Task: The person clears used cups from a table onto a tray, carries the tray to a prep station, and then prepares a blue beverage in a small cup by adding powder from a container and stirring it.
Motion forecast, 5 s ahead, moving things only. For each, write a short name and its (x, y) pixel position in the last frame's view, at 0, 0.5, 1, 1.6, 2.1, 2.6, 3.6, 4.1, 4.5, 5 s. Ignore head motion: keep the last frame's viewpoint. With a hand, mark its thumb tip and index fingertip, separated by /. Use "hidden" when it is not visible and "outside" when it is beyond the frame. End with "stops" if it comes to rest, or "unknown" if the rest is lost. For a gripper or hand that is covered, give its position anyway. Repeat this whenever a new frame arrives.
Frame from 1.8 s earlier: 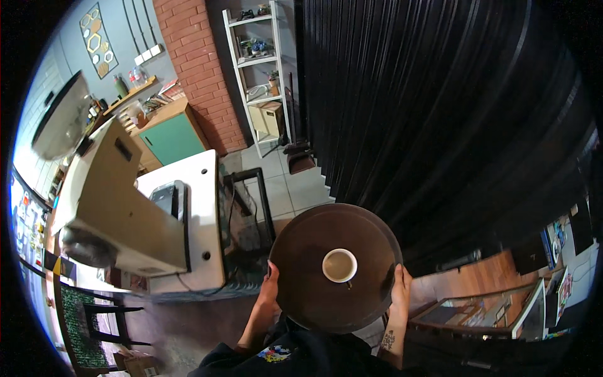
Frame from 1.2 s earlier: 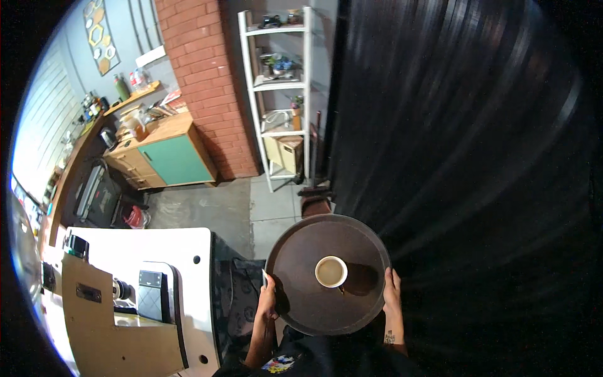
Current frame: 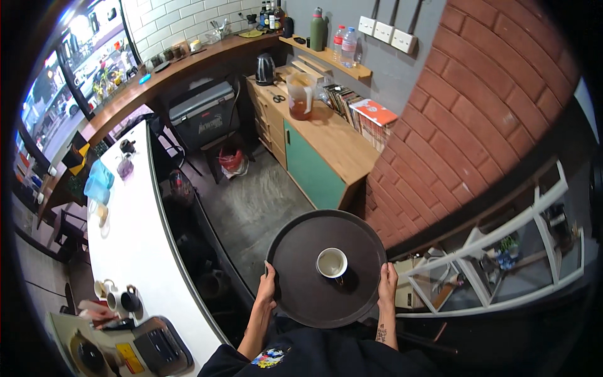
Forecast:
round dark brown tray: (326, 269) (310, 178) (323, 147) (337, 140) (330, 136) (330, 136) hidden hidden hidden hidden
white cup with gold handle: (331, 263) (316, 181) (327, 155) (338, 147) (332, 141) (207, 149) (141, 260) (146, 296) (144, 308) (142, 310)
left hand: (269, 259)/(282, 267) (266, 181)/(276, 195) (286, 153)/(290, 169) (302, 149)/(301, 168) (286, 152)/(287, 158) (204, 160)/(194, 158) (147, 248)/(141, 273) (153, 288)/(153, 313) (148, 299)/(153, 325) (147, 300)/(151, 324)
right hand: (385, 264)/(383, 272) (357, 188)/(355, 189) (359, 165)/(361, 164) (343, 165)/(342, 159) (332, 152)/(332, 156) (219, 152)/(222, 155) (151, 249)/(155, 249) (143, 274)/(141, 280) (121, 285)/(118, 287) (124, 295)/(123, 296)

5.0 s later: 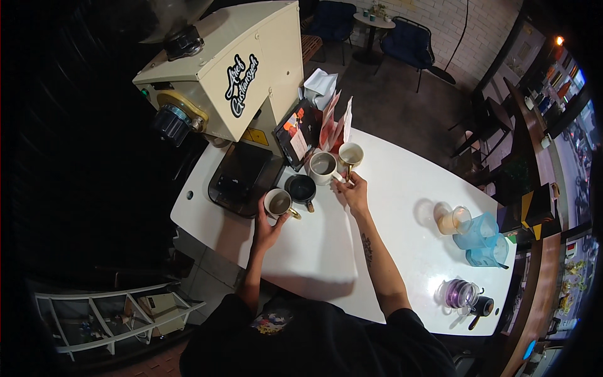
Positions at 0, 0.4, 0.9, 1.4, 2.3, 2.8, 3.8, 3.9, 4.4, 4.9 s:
white cup with gold handle: (277, 203) (283, 198) (291, 193) (299, 183) (303, 187) stops
white mug with white handle: (322, 167) (327, 171) (349, 207) (368, 248) (375, 256) (382, 251) (400, 250) stops
cream mug with gold handle: (351, 156) (355, 160) (381, 199) (403, 251) (408, 262) (418, 283) (436, 284) (436, 284) (436, 281) (440, 278)
right hand: (335, 181)/(339, 177) (339, 184)/(342, 182) (361, 221)/(364, 218) (374, 266)/(376, 263) (391, 277)/(383, 278) (403, 295)/(396, 295) (447, 318)/(447, 318) (457, 320)/(459, 320) (459, 300)/(453, 308) (462, 300)/(454, 308)

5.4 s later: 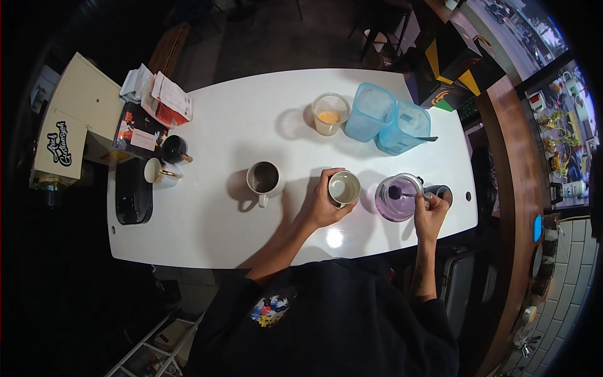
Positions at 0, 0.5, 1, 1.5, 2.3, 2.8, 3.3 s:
glass pitcher of purple drink: (399, 197) (388, 192) (386, 187) (400, 186) (393, 189) (382, 192) (381, 194)
right hand: (419, 193)/(418, 207) (401, 186)/(412, 196) (396, 182)/(409, 187) (413, 181)/(423, 184) (405, 185)/(415, 188) (388, 186)/(405, 194) (396, 189)/(400, 199)

